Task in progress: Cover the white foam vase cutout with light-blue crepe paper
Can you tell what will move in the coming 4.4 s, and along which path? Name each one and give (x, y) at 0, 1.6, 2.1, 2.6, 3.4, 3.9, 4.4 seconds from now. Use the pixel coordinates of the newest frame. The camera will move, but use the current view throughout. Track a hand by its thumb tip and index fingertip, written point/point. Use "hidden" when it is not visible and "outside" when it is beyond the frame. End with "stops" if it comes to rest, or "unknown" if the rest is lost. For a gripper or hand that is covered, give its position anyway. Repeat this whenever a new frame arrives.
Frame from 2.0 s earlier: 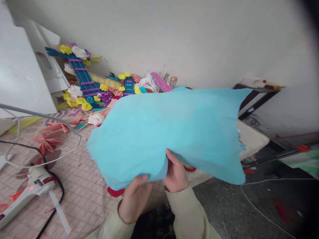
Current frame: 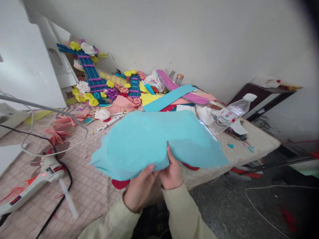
light-blue crepe paper sheet over foam vase cutout: (159, 139) (176, 137) (177, 141) (151, 122) (137, 132) stops
white hot glue gun: (48, 174) (48, 174) (48, 174) (48, 174) (50, 187) (118, 176) (161, 192)
left hand: (152, 163)/(147, 148) (143, 158)/(141, 147) (143, 157)/(147, 147) (75, 212)/(94, 197) (36, 214)/(40, 188) (105, 205)/(94, 183) (111, 219)/(119, 189)
right hand: (169, 147)/(164, 140) (172, 145)/(166, 140) (165, 152)/(167, 144) (151, 129)/(150, 127) unknown

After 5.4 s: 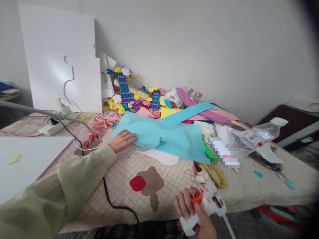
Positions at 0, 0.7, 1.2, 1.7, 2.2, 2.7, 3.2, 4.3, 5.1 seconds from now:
light-blue crepe paper sheet over foam vase cutout: (160, 135) (152, 144) (153, 144) (154, 142) (152, 142) (153, 139) (154, 137) (160, 137) (159, 136)
white hot glue gun: (209, 198) (176, 168) (176, 167) (172, 159) (175, 158) (174, 154) (174, 155) (174, 170) (172, 165)
left hand: (133, 142)/(137, 139) (140, 169)/(146, 160) (149, 159)/(152, 157) (148, 164)/(153, 161) (144, 163)/(151, 154) (144, 162)/(155, 154) (146, 164)/(155, 152) (143, 162)/(151, 151) (142, 162)/(149, 150)
right hand: (197, 205)/(191, 194) (174, 169)/(166, 161) (173, 168)/(165, 160) (170, 161)/(164, 152) (171, 160)/(166, 151) (171, 157)/(163, 148) (171, 158)/(162, 148) (162, 171)/(160, 174) (162, 166)/(160, 172)

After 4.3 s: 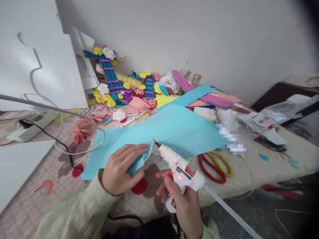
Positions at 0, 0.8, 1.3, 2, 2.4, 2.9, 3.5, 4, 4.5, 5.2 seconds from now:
white hot glue gun: (179, 171) (175, 161) (173, 160) (172, 160) (173, 161) (174, 162) (176, 166) (178, 172) (179, 179) (178, 185)
right hand: (166, 176)/(163, 177) (165, 169)/(163, 174) (164, 168)/(163, 176) (164, 168)/(162, 179) (164, 169)/(162, 182) (164, 171)/(163, 185) (165, 175)/(164, 191) (165, 180)/(165, 193) (166, 187)/(165, 199) (165, 192)/(168, 212)

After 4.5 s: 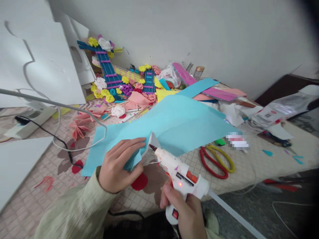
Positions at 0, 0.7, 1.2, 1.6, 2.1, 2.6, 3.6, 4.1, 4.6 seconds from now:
light-blue crepe paper sheet over foam vase cutout: (159, 125) (159, 126) (159, 126) (159, 126) (157, 115) (138, 97) (142, 104) (145, 110) (153, 122)
white hot glue gun: (181, 178) (180, 184) (178, 191) (181, 190) (204, 182) (181, 149) (167, 141) (167, 141) hidden
left hand: (139, 160)/(147, 147) (140, 159)/(147, 146) (138, 160)/(147, 145) (139, 160)/(147, 146) (131, 150)/(134, 135) (114, 136)/(109, 122) (120, 147)/(120, 134) (123, 153)/(124, 140) (133, 161)/(140, 145)
right hand: (166, 184)/(165, 196) (166, 189)/(168, 209) (163, 196)/(166, 214) (165, 194)/(168, 213) (184, 183)/(177, 180) (174, 134)/(175, 139) (181, 121)/(181, 119) (187, 118)/(187, 118) (249, 151)/(229, 143)

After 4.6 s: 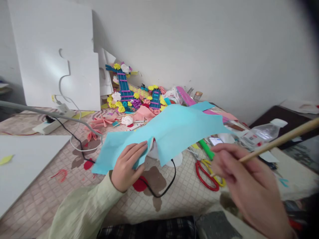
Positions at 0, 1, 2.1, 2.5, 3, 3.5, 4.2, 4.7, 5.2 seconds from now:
light-blue crepe paper sheet over foam vase cutout: (159, 131) (155, 140) (160, 140) (161, 135) (162, 132) stops
thin wooden stick: (264, 149) (176, 138) (162, 156) (161, 156) (156, 153) (155, 151) (156, 152) (156, 153) (157, 155)
left hand: (141, 161)/(149, 147) (151, 166)/(160, 156) (148, 166)/(156, 155) (144, 163)/(154, 155) (140, 159)/(150, 149) (139, 159)/(148, 152) (137, 157)/(141, 159) stops
right hand: (219, 153)/(209, 148) (173, 140)/(170, 145) (161, 160)/(156, 163) (162, 162)/(156, 162) (157, 161)/(151, 158) (160, 162)/(157, 171) stops

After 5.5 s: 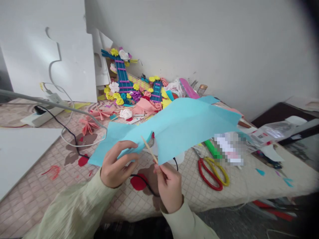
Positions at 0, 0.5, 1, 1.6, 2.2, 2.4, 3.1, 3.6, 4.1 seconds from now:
light-blue crepe paper sheet over foam vase cutout: (163, 128) (162, 127) (162, 127) (161, 126) (162, 126) (160, 122) (167, 129) (165, 138) (166, 140)
thin wooden stick: (155, 159) (154, 150) (152, 147) (151, 144) (153, 142) (190, 173) (193, 184) stops
left hand: (134, 155)/(138, 159) (134, 155)/(137, 159) (134, 156)/(136, 160) (133, 156)/(136, 160) (132, 154)/(135, 159) (131, 150)/(134, 154) (142, 158)/(148, 154) (142, 160)/(148, 154) (141, 158)/(151, 156)
right hand: (159, 166)/(153, 173) (161, 165)/(158, 175) (163, 164)/(162, 176) (163, 165)/(159, 174) (166, 166)/(160, 168) (189, 172)/(184, 166) (155, 161)/(147, 158) (156, 159)/(155, 162) (152, 155)/(152, 158)

